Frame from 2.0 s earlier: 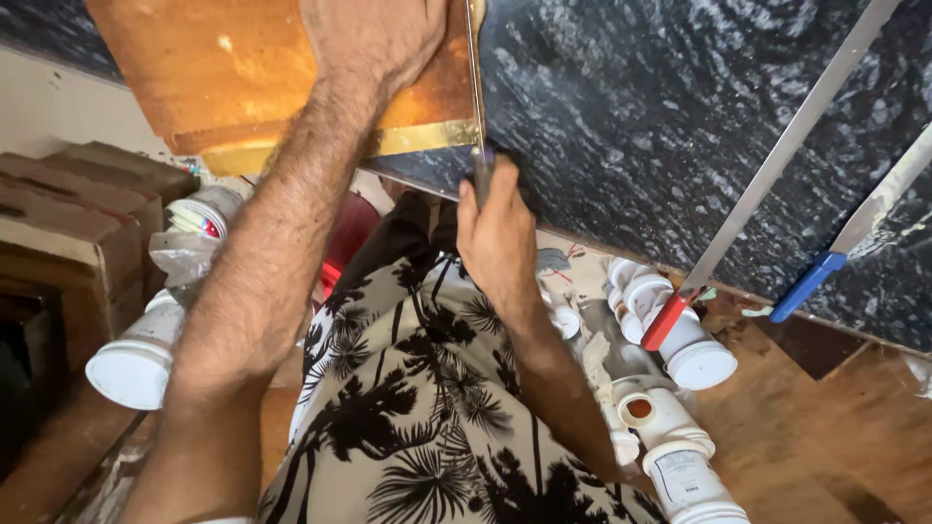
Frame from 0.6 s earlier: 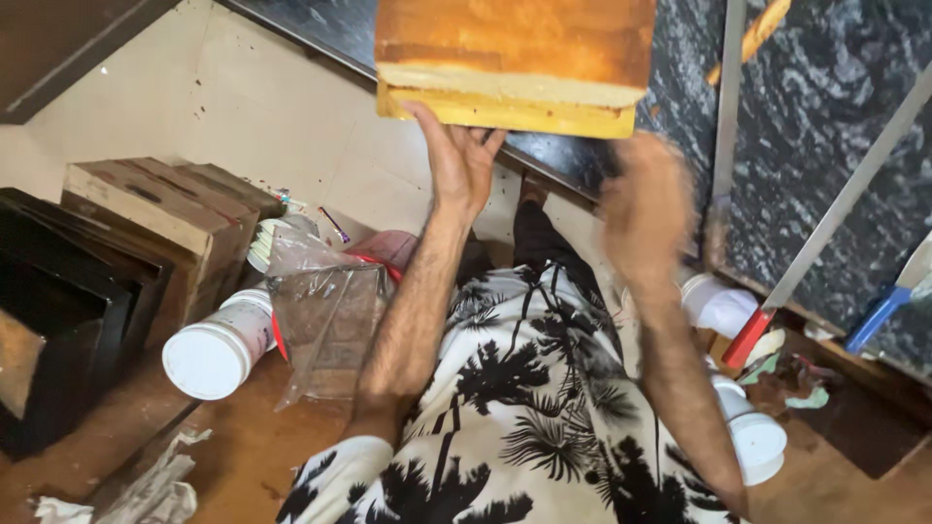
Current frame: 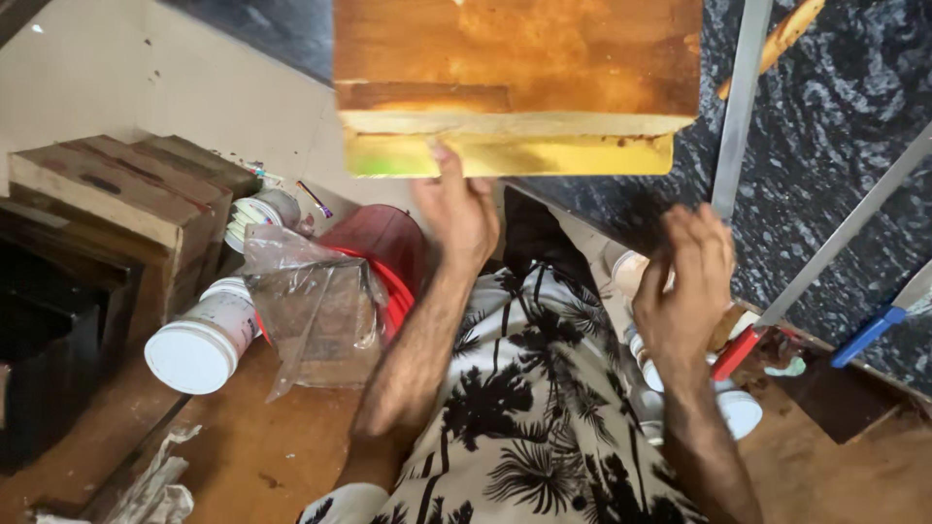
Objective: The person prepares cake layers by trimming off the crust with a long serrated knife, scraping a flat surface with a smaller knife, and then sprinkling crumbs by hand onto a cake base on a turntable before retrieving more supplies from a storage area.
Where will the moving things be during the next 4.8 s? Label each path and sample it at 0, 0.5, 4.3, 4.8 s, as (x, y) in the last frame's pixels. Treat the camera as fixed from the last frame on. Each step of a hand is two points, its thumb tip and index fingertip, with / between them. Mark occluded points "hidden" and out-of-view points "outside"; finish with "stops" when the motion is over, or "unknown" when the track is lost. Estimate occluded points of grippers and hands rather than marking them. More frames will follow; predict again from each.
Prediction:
square sponge cake on gold board: (515, 51) (471, 115) hidden hidden
long serrated knife with dark handle: (743, 95) (718, 119) (633, 73) (640, 56)
left hand: (435, 150)/(448, 146) (334, 170)/(349, 141) unknown
right hand: (666, 253)/(668, 219) (696, 254)/(740, 215) (642, 180)/(673, 142) (658, 125)/(684, 85)

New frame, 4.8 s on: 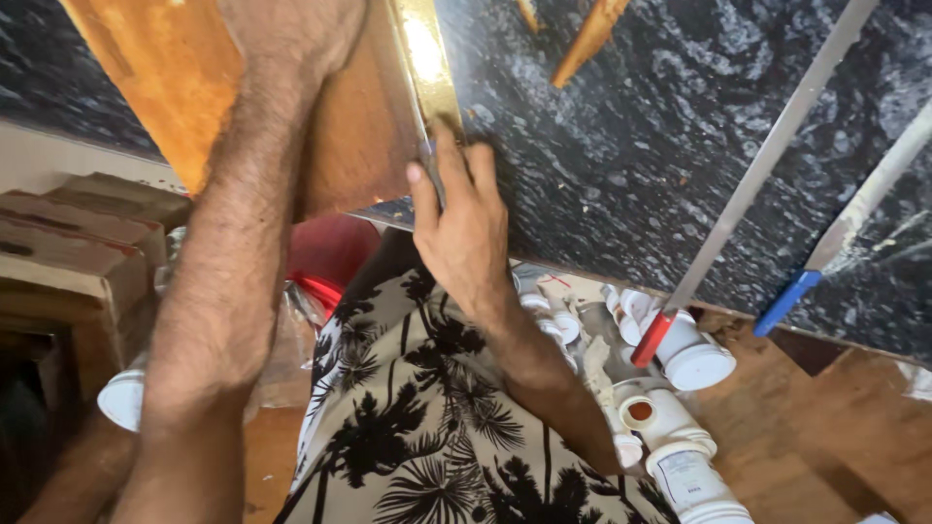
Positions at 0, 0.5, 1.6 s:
square sponge cake on gold board: hidden (321, 91) (330, 188)
long serrated knife with dark handle: (409, 80) (464, 147) (325, 88)
right hand: (421, 173)/(437, 122) (480, 281)/(502, 250) (340, 41)/outside

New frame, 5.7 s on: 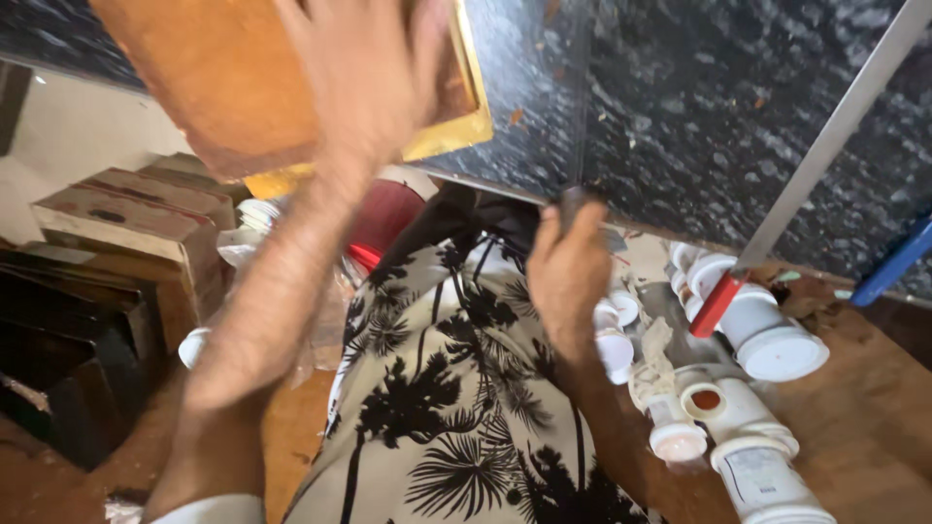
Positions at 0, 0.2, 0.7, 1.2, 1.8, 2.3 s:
square sponge cake on gold board: hidden (279, 76) (386, 81) (381, 116) (415, 161) (411, 202)
long serrated knife with dark handle: (580, 80) (647, 26) (728, 53) stops
right hand: (545, 215)/(579, 206) (581, 172)/(646, 130) (424, 48)/outside (282, 158)/(274, 37) (315, 220)/(322, 123) (357, 309)/(334, 247)

